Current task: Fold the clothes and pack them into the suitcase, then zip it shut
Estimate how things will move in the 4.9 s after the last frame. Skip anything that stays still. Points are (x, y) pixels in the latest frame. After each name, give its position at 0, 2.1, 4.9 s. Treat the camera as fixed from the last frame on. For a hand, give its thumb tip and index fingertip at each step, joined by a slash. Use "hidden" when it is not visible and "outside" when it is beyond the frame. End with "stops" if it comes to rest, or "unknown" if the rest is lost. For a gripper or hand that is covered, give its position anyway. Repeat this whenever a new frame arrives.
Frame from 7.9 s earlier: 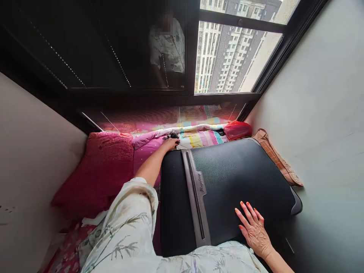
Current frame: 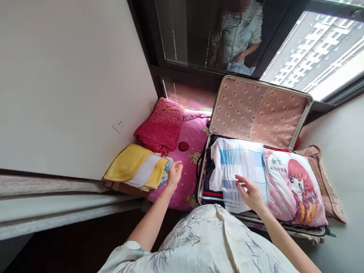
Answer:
blue and white plaid pillow: (239, 171) (161, 134) (149, 130)
pink cartoon girl pillow: (294, 188) (261, 166) (178, 132)
white garment with navy and red striped trim: (214, 178) (214, 178) (280, 193)
left hand: (183, 162)/(182, 162) (161, 137)/(155, 131) (287, 209)/(283, 205)
right hand: (238, 184)/(234, 177) (285, 156)/(292, 149) unknown

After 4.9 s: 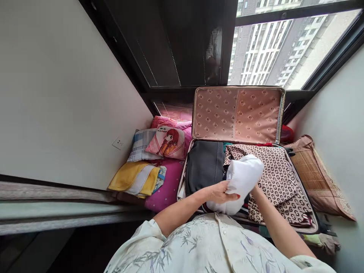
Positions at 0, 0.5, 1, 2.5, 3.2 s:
white garment with navy and red striped trim: (238, 184) (241, 184) (181, 182) (124, 169) (124, 169)
dark gray folded garment: (204, 165) (204, 165) (204, 165) (208, 169) (201, 178)
left hand: (240, 198)/(239, 196) (233, 176)/(218, 157) (151, 184)/(156, 178) (201, 181)/(198, 171) (198, 154)/(204, 138)

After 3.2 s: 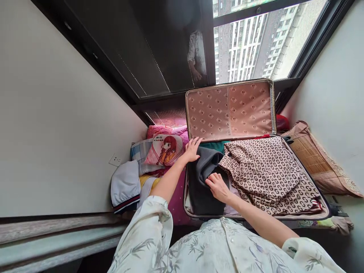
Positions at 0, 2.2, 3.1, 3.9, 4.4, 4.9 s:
dark gray folded garment: (206, 180) (148, 200) hidden hidden (175, 181) (175, 181)
beige and brown patterned garment: (267, 174) (267, 174) (267, 174) (267, 174) (258, 173) (258, 175)
left hand: (199, 157)/(202, 140) (141, 200)/(143, 192) unknown
right hand: (212, 187)/(206, 184) (158, 166)/(159, 161) unknown

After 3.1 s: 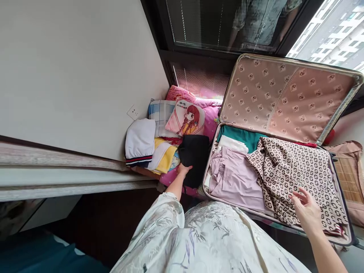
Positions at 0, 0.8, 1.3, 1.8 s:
beige and brown patterned garment: (296, 180) (296, 180) (284, 179) (277, 180)

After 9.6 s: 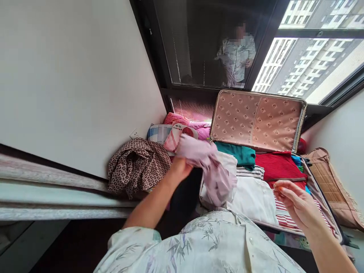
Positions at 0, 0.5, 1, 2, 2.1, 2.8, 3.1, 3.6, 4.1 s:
lilac garment: (208, 167) (183, 106) (194, 142) (202, 141) stops
off-white folded garment: (227, 165) (227, 165) (227, 165) (267, 174) (269, 174) (280, 169) (268, 167) (277, 158) (263, 143)
left hand: (191, 145)/(202, 146) (169, 84)/(177, 82) (194, 147)/(194, 147) (217, 183)/(210, 171) (219, 184)/(209, 170) (215, 190)/(209, 184) (215, 191)/(211, 185) (212, 181)/(212, 176) (222, 146)/(218, 142)
right hand: (279, 186)/(277, 185) (280, 211)/(277, 209) (275, 213)/(274, 212) (258, 201)/(255, 199) (257, 200)/(254, 199) (231, 164)/(230, 157) (225, 161)/(223, 157) (234, 158)/(233, 156) (250, 157)/(249, 153)

